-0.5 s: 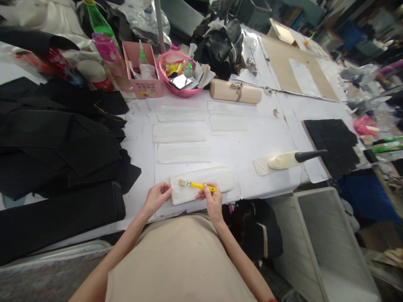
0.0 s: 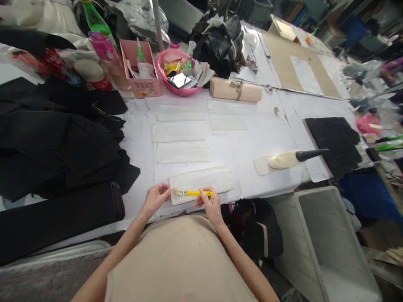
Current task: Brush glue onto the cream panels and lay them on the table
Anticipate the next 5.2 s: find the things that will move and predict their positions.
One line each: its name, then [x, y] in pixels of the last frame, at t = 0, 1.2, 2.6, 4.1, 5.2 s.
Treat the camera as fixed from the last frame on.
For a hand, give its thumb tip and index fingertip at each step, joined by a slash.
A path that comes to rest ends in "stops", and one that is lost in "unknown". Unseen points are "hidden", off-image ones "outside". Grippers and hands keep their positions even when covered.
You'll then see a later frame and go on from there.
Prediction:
yellow-handled glue brush: [193, 193] [221, 192] [249, 184] [274, 181] [286, 165]
cream panel: [202, 185] [201, 185] [211, 184] [235, 139] [234, 139]
left hand: [174, 189]/[170, 191] [175, 189]/[169, 192] [187, 185]/[180, 184] [220, 137]/[216, 138] unknown
right hand: [201, 190]/[200, 193] [223, 202]/[217, 198] [254, 191]/[251, 188] [280, 184]/[275, 184] [286, 164]/[282, 163]

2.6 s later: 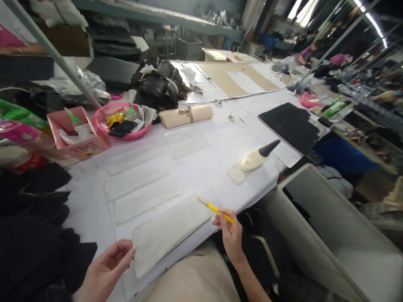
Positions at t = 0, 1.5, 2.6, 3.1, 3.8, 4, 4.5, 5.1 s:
yellow-handled glue brush: [215, 210] [247, 189] [255, 165] [256, 171] [262, 175] [258, 181] [174, 211] [171, 214]
cream panel: [173, 230] [199, 160] stops
cream panel: hidden [169, 231] [169, 231] [169, 231] [173, 230] [175, 228] [177, 226] [178, 224]
left hand: [138, 250]/[134, 250] [183, 165]/[180, 166] unknown
right hand: [221, 216]/[219, 213] [251, 191]/[249, 191] [254, 164]/[251, 165] [256, 172]/[253, 171] [267, 176]/[268, 176] [263, 184]/[262, 183] [185, 206]/[183, 206] [181, 209]/[179, 208]

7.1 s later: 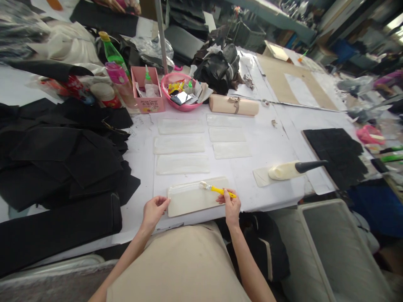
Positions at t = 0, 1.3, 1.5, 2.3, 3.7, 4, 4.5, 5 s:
yellow-handled glue brush: [218, 190] [205, 210] [191, 216] [243, 209] [203, 202] [184, 201] [178, 203] [188, 215]
right hand: [226, 190]/[224, 190] [211, 212]/[209, 211] [198, 218]/[196, 216] [248, 212]/[246, 210] [208, 204]/[204, 202] [184, 212]/[181, 208] [180, 212]/[176, 211] [194, 217]/[191, 215]

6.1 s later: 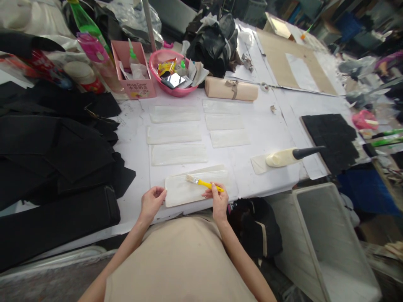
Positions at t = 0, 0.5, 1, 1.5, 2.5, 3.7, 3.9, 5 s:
yellow-handled glue brush: [205, 184] [219, 190] [234, 188] [223, 196] [220, 192] [215, 204] [200, 204] [273, 190]
right hand: [214, 183]/[212, 184] [224, 195]/[223, 192] [241, 192]/[239, 190] [227, 203]/[222, 199] [227, 197]/[224, 195] [220, 205]/[218, 206] [211, 205]/[208, 205] [282, 193]/[274, 193]

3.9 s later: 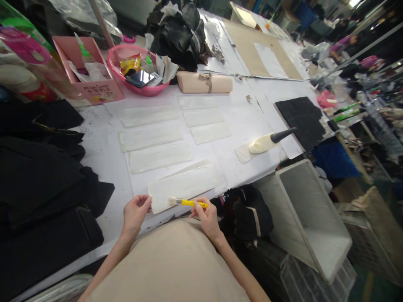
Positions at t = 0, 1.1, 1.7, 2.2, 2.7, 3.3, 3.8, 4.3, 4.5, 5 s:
yellow-handled glue brush: [188, 203] [257, 175] [273, 172] [271, 171] [270, 152] [265, 151] [272, 153] [269, 160] [270, 166] [215, 162]
cream panel: [183, 188] hidden [247, 140] [224, 150] stops
cream panel: hidden hidden [245, 163] [245, 163] [245, 163] [245, 163] [245, 163] [194, 181] [182, 185] [186, 183]
right hand: [200, 202]/[198, 203] [265, 177]/[259, 178] [280, 174]/[275, 175] [278, 173]/[273, 174] [271, 152]/[267, 151] [265, 150]/[261, 150] [274, 154]/[270, 154] [274, 162]/[274, 163] [275, 168]/[274, 169] [226, 164]/[223, 163]

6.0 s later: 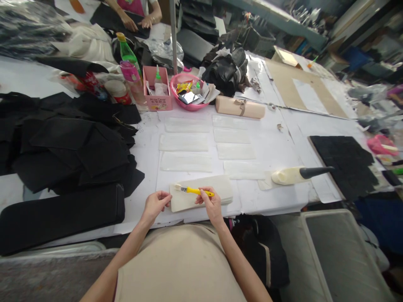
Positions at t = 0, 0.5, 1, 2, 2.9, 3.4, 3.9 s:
yellow-handled glue brush: [194, 191] [198, 188] [201, 189] [236, 187] [198, 207] [185, 208] [185, 217]
right hand: [203, 190]/[200, 189] [206, 189]/[204, 189] [208, 190]/[206, 190] [244, 189]/[241, 190] [205, 212]/[202, 208] [188, 219]/[182, 216] [189, 224]/[183, 222]

